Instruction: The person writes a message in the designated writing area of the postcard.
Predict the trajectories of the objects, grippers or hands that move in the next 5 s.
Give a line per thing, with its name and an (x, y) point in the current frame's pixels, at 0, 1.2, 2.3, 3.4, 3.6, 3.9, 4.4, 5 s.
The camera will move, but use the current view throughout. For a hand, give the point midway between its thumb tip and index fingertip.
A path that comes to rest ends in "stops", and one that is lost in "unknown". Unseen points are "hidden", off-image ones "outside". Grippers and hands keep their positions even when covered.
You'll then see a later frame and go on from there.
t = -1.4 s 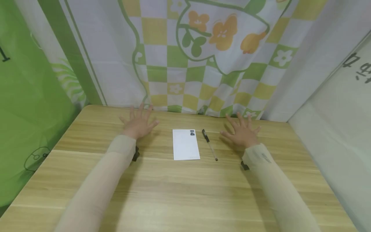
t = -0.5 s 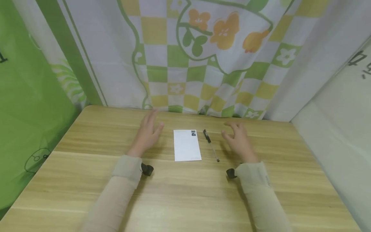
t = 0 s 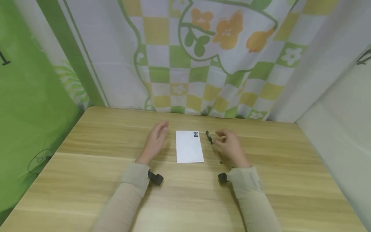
clear pen with black grip: (214, 149) (214, 146) (206, 146) (198, 150) (198, 150) (197, 150) (195, 147) (196, 138)
pen cap with black clip: (208, 135) (207, 135) (195, 135) (185, 140) (185, 140) (184, 140) (182, 138) (179, 132)
left hand: (170, 124) (179, 134) (183, 138) (185, 138) (185, 138) (184, 138) (181, 135) (178, 132)
right hand: (217, 136) (215, 145) (207, 145) (200, 149) (199, 149) (199, 149) (198, 148) (202, 141)

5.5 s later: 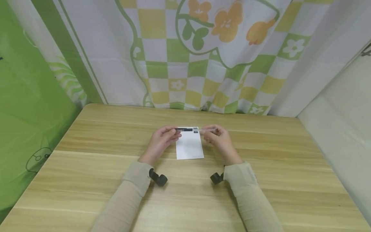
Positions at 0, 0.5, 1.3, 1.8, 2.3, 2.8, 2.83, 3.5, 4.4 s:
clear pen with black grip: (198, 130) (202, 129) (204, 135) (204, 135) (204, 135) (204, 136) (204, 136) (203, 137) (212, 133)
pen cap with black clip: (180, 130) (182, 131) (185, 135) (185, 135) (185, 135) (184, 136) (184, 136) (183, 137) (173, 129)
left hand: (179, 130) (182, 132) (186, 135) (186, 135) (185, 135) (185, 135) (185, 135) (184, 137) (174, 131)
right hand: (204, 130) (202, 130) (196, 135) (195, 135) (195, 135) (194, 136) (194, 136) (194, 137) (205, 131)

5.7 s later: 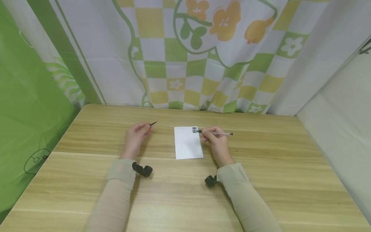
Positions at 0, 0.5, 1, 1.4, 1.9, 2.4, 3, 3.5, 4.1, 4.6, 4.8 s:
pen cap with black clip: (151, 124) (148, 126) (148, 128) (148, 130) stops
left hand: (153, 125) (148, 125) (149, 127) (149, 128) (150, 130) (150, 131) (150, 131) (149, 128) (159, 127) (170, 131) (174, 134)

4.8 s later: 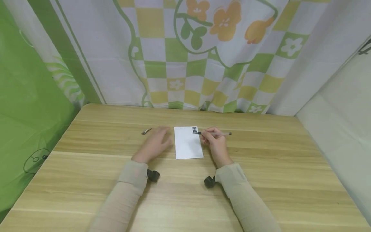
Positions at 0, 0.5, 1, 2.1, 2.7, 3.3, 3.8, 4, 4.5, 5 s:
clear pen with black grip: (212, 133) (211, 134) (210, 134) (202, 130) (197, 127) (194, 125) (193, 127) stops
left hand: (174, 133) (178, 138) (179, 142) stops
right hand: (205, 131) (205, 132) (203, 133) (196, 129) (191, 125) (188, 124) (188, 127) stops

